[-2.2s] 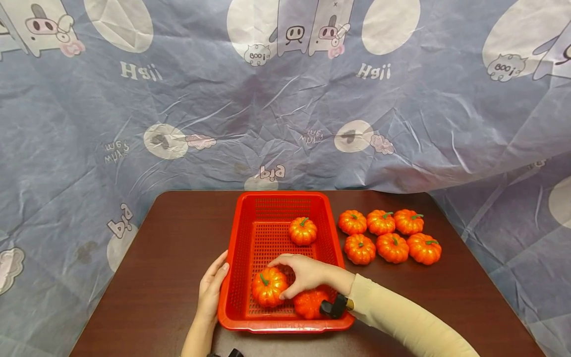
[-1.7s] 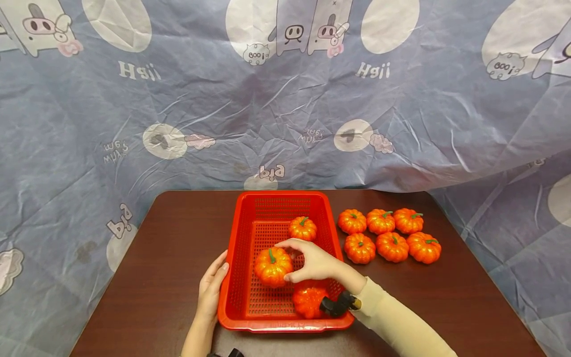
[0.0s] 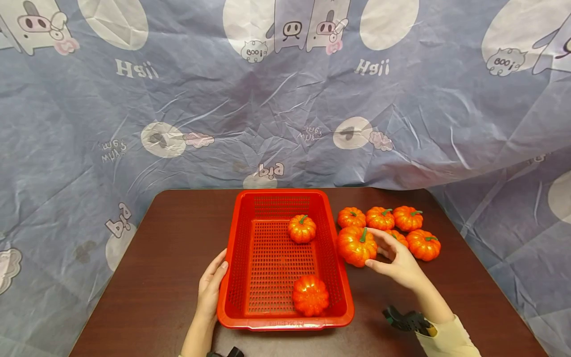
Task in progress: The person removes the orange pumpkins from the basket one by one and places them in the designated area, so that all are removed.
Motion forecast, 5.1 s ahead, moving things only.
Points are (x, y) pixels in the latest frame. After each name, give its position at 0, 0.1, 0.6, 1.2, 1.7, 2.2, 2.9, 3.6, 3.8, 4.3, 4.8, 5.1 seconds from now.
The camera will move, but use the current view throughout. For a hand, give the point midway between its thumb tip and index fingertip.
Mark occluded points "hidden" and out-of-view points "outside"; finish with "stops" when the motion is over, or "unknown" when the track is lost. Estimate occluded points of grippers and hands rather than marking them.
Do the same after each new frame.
orange pumpkin: (357, 246) (360, 248) (369, 262) (370, 276) (368, 276) (368, 276) (371, 281) stops
right hand: (374, 245) (377, 248) (385, 263) (384, 275) (382, 278) (383, 277) (393, 256) (377, 224) (368, 215) (344, 198) (319, 193) (310, 194)

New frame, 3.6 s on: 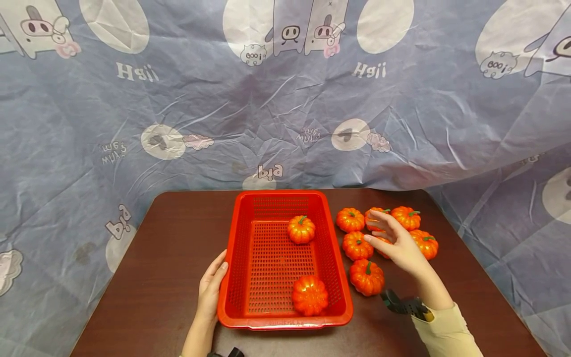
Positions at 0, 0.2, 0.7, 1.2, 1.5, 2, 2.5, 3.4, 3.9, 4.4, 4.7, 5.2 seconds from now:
orange pumpkin: (301, 230) (301, 230) (301, 230) (301, 230) (301, 230) (301, 230) (301, 230) (299, 230) (298, 231) (296, 230) (294, 226) (294, 217)
right hand: (375, 224) (367, 215) (342, 198) (318, 193) (309, 194) (301, 200) (301, 209) (303, 220) (302, 224) (300, 222) (299, 218) (299, 209)

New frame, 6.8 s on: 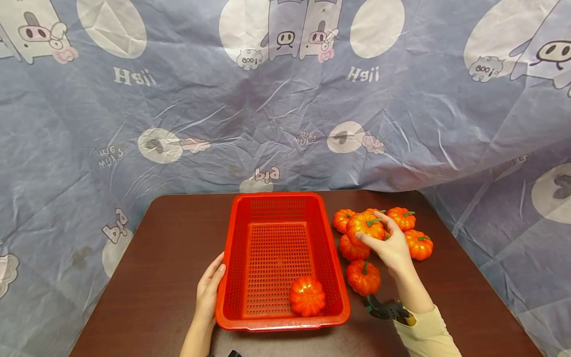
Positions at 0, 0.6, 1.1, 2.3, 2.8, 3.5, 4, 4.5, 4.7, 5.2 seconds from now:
orange pumpkin: (366, 229) (395, 247) (404, 262) (396, 271) stops
right hand: (373, 222) (406, 239) (415, 255) (406, 264) (412, 251) (387, 231) (361, 235) (333, 242) (326, 244) (305, 260)

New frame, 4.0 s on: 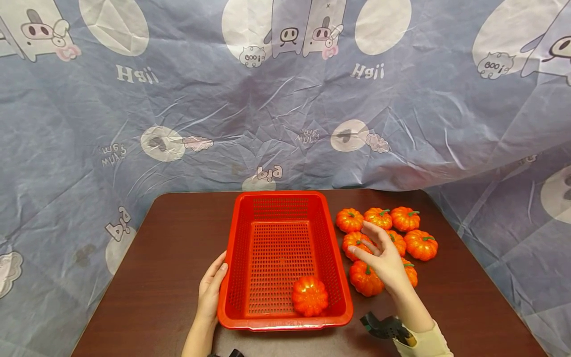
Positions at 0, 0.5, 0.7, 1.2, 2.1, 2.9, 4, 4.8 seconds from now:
orange pumpkin: (310, 297) (310, 297) (310, 297) (310, 297) (310, 297) (312, 295) (314, 263) (360, 242)
right hand: (364, 235) (336, 242) (329, 244) (308, 260) (303, 289) (310, 295) (319, 257) (371, 236)

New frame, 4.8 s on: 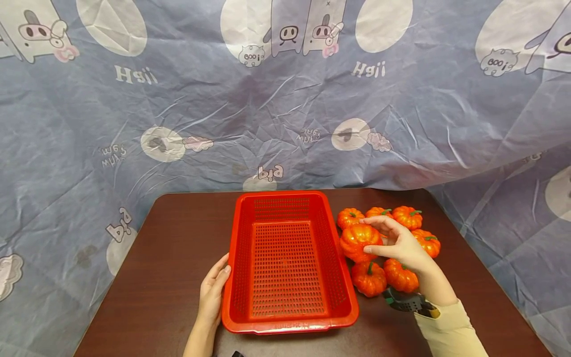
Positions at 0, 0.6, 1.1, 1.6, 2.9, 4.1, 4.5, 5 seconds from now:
orange pumpkin: (361, 243) (408, 245) (440, 255) (448, 264) (449, 273) (443, 276) stops
right hand: (373, 236) (420, 238) (450, 247) (456, 257) (456, 261) (462, 272) (459, 271) (454, 273)

